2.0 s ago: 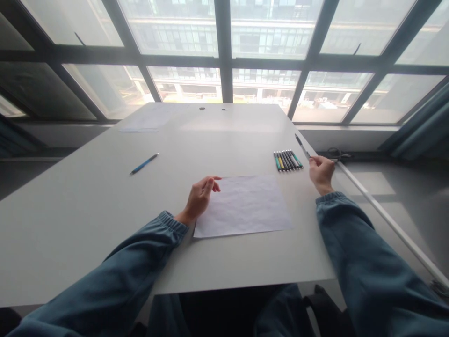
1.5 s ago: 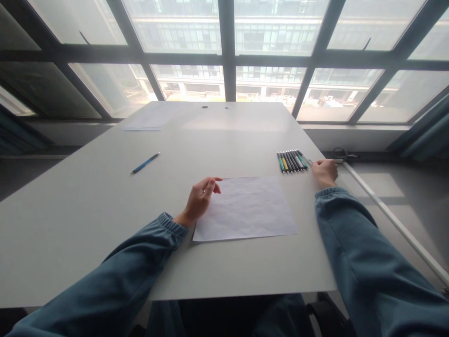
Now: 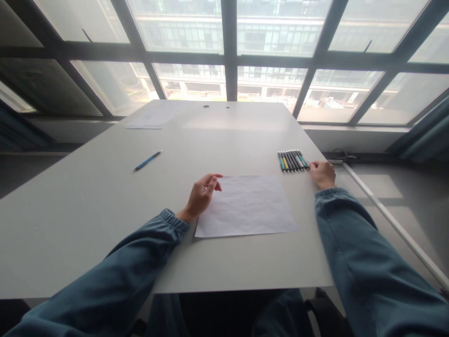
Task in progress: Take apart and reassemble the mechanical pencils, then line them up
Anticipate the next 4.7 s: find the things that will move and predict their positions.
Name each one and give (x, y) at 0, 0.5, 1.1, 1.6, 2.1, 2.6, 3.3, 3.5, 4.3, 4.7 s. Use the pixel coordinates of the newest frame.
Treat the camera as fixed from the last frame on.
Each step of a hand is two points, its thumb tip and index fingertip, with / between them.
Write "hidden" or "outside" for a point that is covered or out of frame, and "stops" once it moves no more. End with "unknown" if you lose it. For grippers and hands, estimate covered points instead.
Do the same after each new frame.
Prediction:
blue pencil with black grip: (148, 161) (148, 161) (148, 161) (141, 163) (143, 163) (161, 154) (224, 183) (226, 188) (236, 186) (238, 188)
left hand: (218, 178)/(222, 178) (216, 179)/(221, 179) (221, 193)/(225, 184) (149, 162)/(148, 159) (145, 165)/(144, 159) (159, 158)/(161, 151) (226, 187)/(223, 182) (230, 192)/(227, 187) (220, 187)/(219, 186) (219, 188)/(219, 189)
right hand: (310, 165)/(310, 166) (309, 157)/(305, 158) (240, 201)/(235, 197) (239, 198)/(235, 196) (239, 196)/(236, 195) (242, 193)/(240, 194) (243, 191)/(241, 189) (243, 192)/(242, 193) (251, 189)/(251, 188) (253, 185)/(252, 189)

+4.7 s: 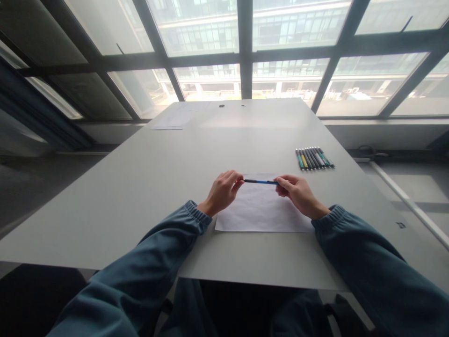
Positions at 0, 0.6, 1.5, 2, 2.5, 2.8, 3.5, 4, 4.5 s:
left hand: (243, 181)/(242, 183) (245, 183)/(242, 183) (245, 180)/(236, 191) (248, 184)/(246, 183) (247, 183)/(241, 191) (246, 182)/(241, 194) (244, 181)/(244, 182) stops

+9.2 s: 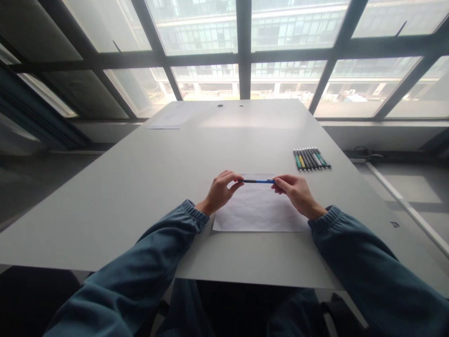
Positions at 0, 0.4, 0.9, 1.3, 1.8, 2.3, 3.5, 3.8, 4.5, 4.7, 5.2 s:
blue pencil with black grip: (259, 182) (262, 180) (267, 179) (281, 170) (272, 174) (269, 180) stops
thin inner refill tube: hidden (243, 179) (246, 177) (239, 170) (247, 178) (251, 185) (258, 187) (259, 185) (264, 189) stops
small metal spring: hidden hidden hidden hidden hidden hidden hidden (248, 184) (246, 191) stops
left hand: (244, 184)/(243, 182) (240, 181)/(243, 180) (237, 178)/(239, 179) (230, 173)/(231, 179) (238, 179)/(239, 182) (243, 185)/(243, 186) (250, 186)/(251, 187) (248, 184)/(248, 185) (247, 189)/(248, 187) (245, 184)/(247, 183) (238, 182)/(240, 184)
right hand: (274, 179)/(273, 183) (276, 178)/(274, 180) (281, 176)/(280, 178) (295, 172)/(294, 171) (284, 177)/(283, 176) (281, 183)/(277, 180) (264, 189)/(263, 191) (268, 187)/(267, 190) (273, 189)/(271, 193) stops

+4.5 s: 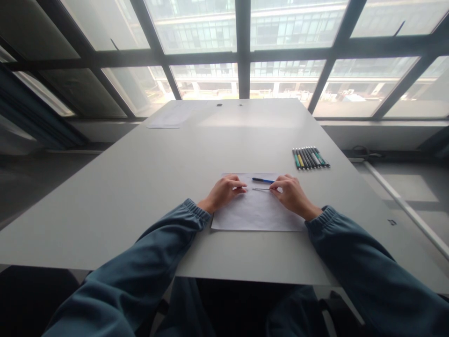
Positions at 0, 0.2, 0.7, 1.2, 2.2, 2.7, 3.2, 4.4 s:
left hand: (246, 189)/(248, 187) (244, 184)/(246, 183) (238, 182)/(239, 184) (238, 183)/(241, 179) (224, 177)/(224, 171) (225, 178)/(225, 172) (224, 177)/(225, 172) (243, 192)/(244, 192)
right hand: (272, 189)/(270, 193) (272, 189)/(270, 192) (271, 186)/(271, 190) (274, 182)/(273, 187) (289, 180)/(287, 177) (289, 180)/(287, 179) (289, 180)/(287, 179) (272, 188)/(271, 190)

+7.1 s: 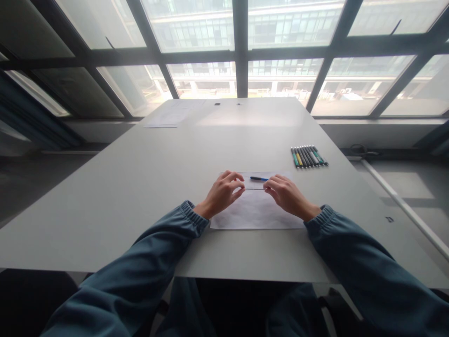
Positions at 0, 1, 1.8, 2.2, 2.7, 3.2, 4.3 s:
thin inner refill tube: (257, 189) (256, 191) (259, 184) (259, 185) (257, 186) (256, 190) (245, 178)
left hand: (244, 188)/(243, 191) (242, 183)/(246, 178) (239, 180)/(239, 180) (244, 183)/(243, 182) (246, 186)/(248, 181) (250, 192)/(251, 189) (238, 179)/(238, 181)
right hand: (266, 189)/(265, 192) (265, 190)/(264, 195) (269, 185)/(267, 191) (268, 186)/(266, 191) (266, 187)/(265, 192) (265, 189)/(264, 195) (271, 182)/(268, 180)

